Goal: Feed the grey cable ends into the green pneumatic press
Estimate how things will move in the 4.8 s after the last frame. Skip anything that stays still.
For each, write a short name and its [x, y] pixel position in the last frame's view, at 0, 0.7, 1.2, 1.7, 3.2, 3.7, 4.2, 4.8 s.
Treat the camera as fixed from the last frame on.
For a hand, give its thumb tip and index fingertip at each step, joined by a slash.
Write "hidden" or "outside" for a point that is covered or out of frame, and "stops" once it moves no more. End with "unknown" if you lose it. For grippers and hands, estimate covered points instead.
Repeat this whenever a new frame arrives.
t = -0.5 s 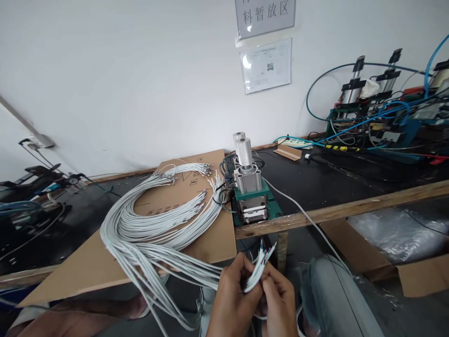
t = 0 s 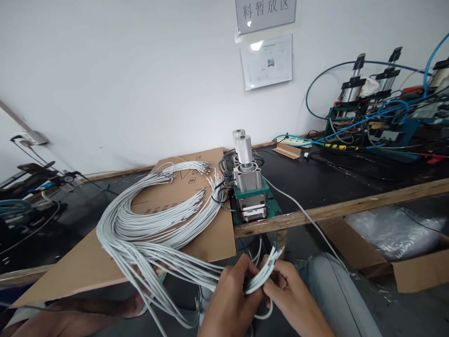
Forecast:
single grey cable: [267, 315] [262, 315] [265, 309] [262, 313] [263, 237] [260, 232] [258, 229] [258, 228]
left hand: [256, 287]/[256, 287] [258, 279]/[254, 283] [260, 275]/[257, 282] [258, 278]/[254, 283] unknown
right hand: [258, 279]/[260, 287] [256, 266]/[258, 285] [250, 272]/[258, 287] [255, 268]/[258, 286] [276, 239]/[263, 226] [267, 232]/[256, 219] [266, 229]/[255, 217] [265, 227]/[253, 216]

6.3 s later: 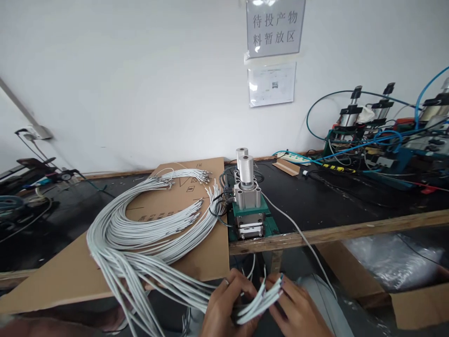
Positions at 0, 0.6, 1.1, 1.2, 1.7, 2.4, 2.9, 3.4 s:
single grey cable: hidden [264, 305] [257, 333] [257, 336] outside [255, 334] [258, 333] outside
left hand: [255, 304]/[256, 305] [252, 287]/[258, 298] [256, 289]/[254, 303] [258, 294]/[254, 304] [256, 300]/[249, 312] [252, 318]/[250, 318] [247, 322]/[252, 320] [253, 310]/[247, 314]
right hand: [277, 295]/[260, 285] [273, 280]/[260, 293] [252, 300]/[255, 331] [252, 304]/[256, 336] [250, 307]/outside [251, 312]/[254, 336] [258, 309]/[252, 320] [249, 303]/[259, 319]

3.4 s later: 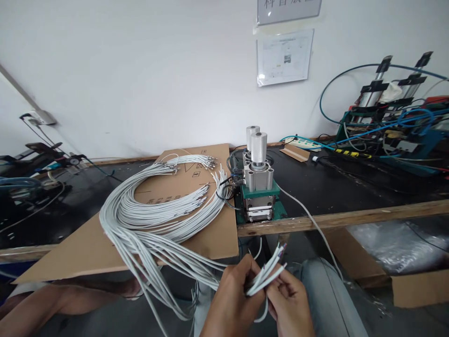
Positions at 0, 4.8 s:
single grey cable: [265, 314] [280, 245]
right hand: [257, 279]/[266, 294] [292, 266]/[274, 255]

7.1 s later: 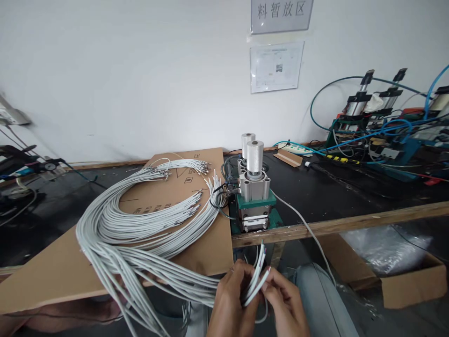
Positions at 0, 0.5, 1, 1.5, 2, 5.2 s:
single grey cable: [265, 315] [263, 316] [263, 315] [263, 313] [262, 312] [259, 239]
right hand: [261, 279]/[264, 301] [259, 276]/[257, 298] [258, 278]/[256, 301] [256, 280]/[253, 303] [257, 276]/[253, 299] [269, 238]/[256, 228]

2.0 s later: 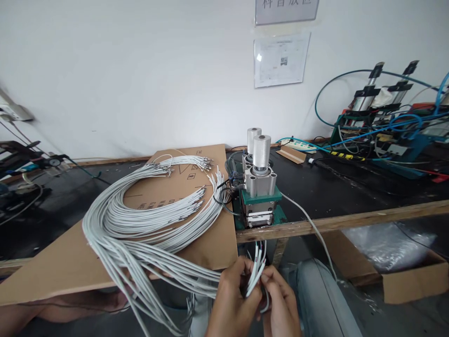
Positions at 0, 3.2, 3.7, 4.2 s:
single grey cable: [267, 305] [263, 234] stops
right hand: [262, 270]/[258, 292] [273, 233]/[260, 223] stops

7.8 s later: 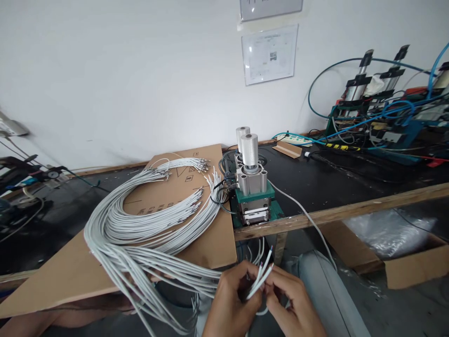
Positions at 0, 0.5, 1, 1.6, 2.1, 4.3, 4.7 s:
bundle of grey cables: [184, 271] [183, 271] [183, 271] [183, 270] [182, 270] hidden [173, 263]
single grey cable: [265, 312] [265, 315] [264, 314] [264, 311] [264, 312] [258, 224] [257, 217]
left hand: [261, 290]/[263, 294] [259, 292]/[259, 297] [259, 277]/[257, 298] [260, 276]/[258, 291] [258, 289]/[256, 295] unknown
right hand: [262, 284]/[262, 304] [268, 286]/[265, 311] [262, 282]/[261, 308] [264, 282]/[263, 311] [262, 280]/[261, 309] [270, 239]/[259, 222] [268, 234]/[257, 220]

